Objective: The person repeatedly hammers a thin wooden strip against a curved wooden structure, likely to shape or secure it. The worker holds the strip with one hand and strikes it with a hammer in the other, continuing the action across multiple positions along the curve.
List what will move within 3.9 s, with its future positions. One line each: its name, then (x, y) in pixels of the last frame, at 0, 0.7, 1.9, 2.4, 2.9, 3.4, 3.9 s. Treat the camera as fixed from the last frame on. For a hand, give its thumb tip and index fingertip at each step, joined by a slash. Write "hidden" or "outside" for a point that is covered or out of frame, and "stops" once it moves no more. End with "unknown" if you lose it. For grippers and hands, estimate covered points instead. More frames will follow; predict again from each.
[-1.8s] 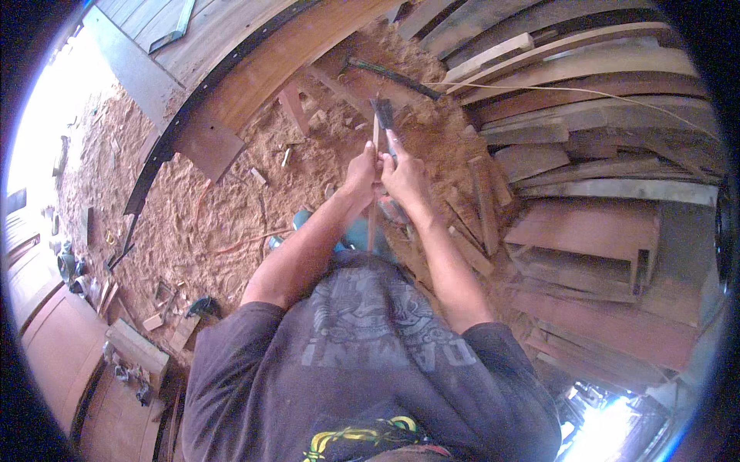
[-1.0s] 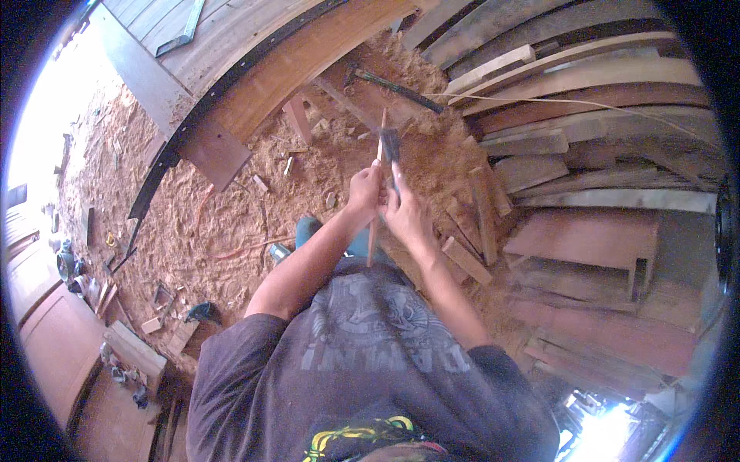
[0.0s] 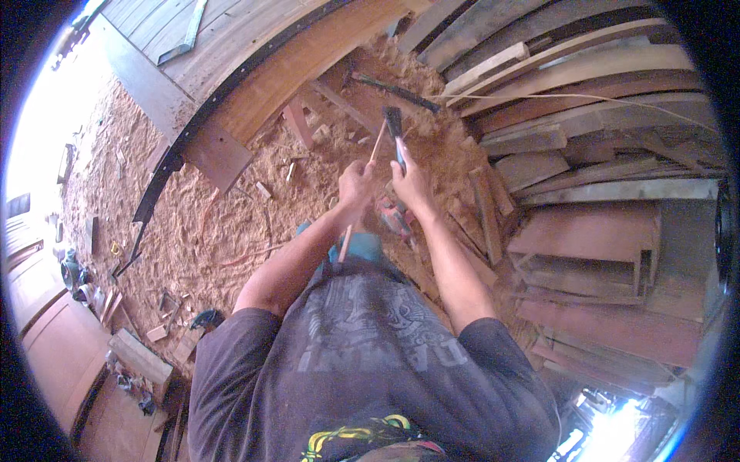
thin wooden strip: (363, 189) (293, 180) (103, 130) (117, 123) (150, 117) (146, 77) (147, 80)
wide chisel: (399, 148) (401, 117) (392, 107) stops
green-handled hammer: (392, 90) (392, 90) (430, 85) (393, 81) (387, 69) outside hidden
left hand: (372, 159)/(368, 170) (285, 176)/(278, 157) (140, 118)/(145, 114) (172, 115)/(174, 112) (193, 117)/(191, 113) (174, 82)/(174, 80) (174, 87)/(174, 88)
right hand: (393, 160)/(404, 137) (401, 128)/(413, 120) (433, 111)/(440, 122) (404, 112)/(415, 122) (395, 96)/(402, 108) (306, 9)/(320, 12) unknown

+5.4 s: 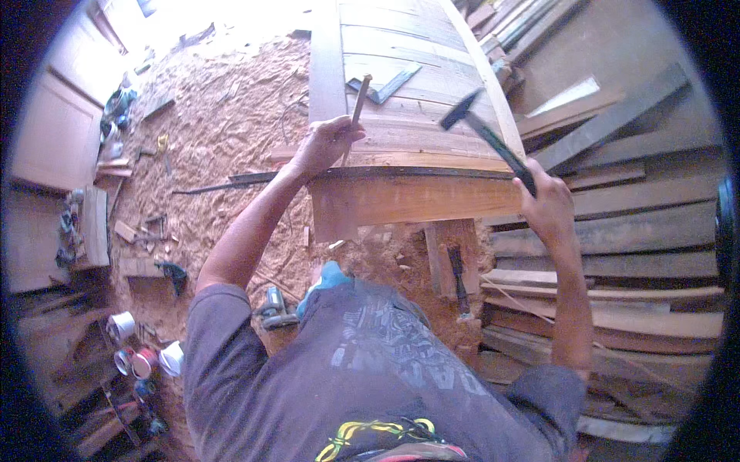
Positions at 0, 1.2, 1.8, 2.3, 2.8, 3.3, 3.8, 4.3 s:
green-handled hammer: (491, 141) (474, 265) (463, 225) (480, 246) (500, 283) (487, 215) (437, 93) (484, 150)
left hand: (357, 135)/(357, 133) (332, 207)/(342, 205) (293, 236)/(291, 224) (315, 249)/(325, 230) (427, 273)/(421, 252) (391, 212)/(390, 194) (365, 128)/(363, 123) (356, 130)/(361, 124)
right hand: (521, 181)/(529, 182) (450, 285)/(450, 299) (442, 246)/(444, 257) (455, 262)/(455, 272) (475, 293)/(474, 302) (477, 239)/(482, 246) (461, 127)/(475, 120) (503, 181)/(512, 180)

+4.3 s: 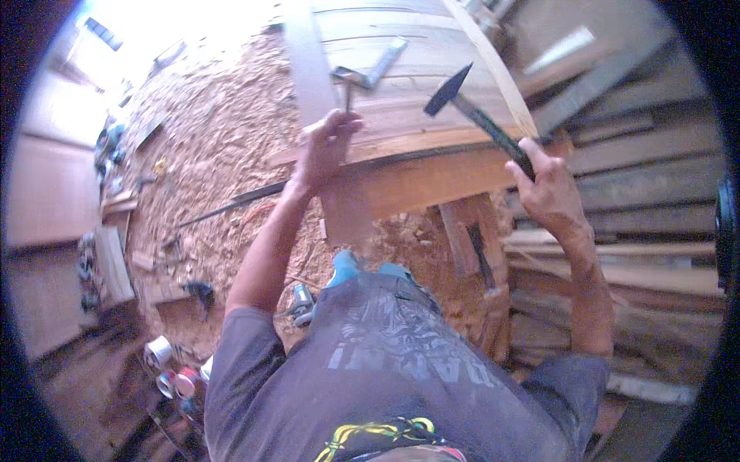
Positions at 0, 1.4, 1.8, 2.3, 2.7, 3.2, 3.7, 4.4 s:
thin wooden strip: (347, 112) (335, 124) (335, 124) (335, 124) (335, 124) (335, 124) (427, 165) (526, 211)
wide chisel: (481, 256) (443, 174) (394, 152) (389, 150) (390, 149) (313, 155) (444, 187) (513, 257)
green-handled hammer: (488, 127) (551, 224) (513, 214) (575, 191) (540, 186) (531, 216) (483, 255) hidden
left hand: (348, 126)/(352, 118) (478, 184)/(484, 167) (426, 149)/(429, 136) (418, 142)/(418, 133) (419, 147)/(417, 137) (337, 121)/(315, 101) (460, 189)/(465, 189) (518, 290)/(532, 281)
right hand: (513, 159)/(522, 155) (535, 230)/(531, 234) (500, 227)/(498, 232) (571, 185)/(550, 180) (523, 177)/(506, 187) (528, 219)/(519, 235) (479, 260)/(480, 272) (487, 271)/(491, 265)

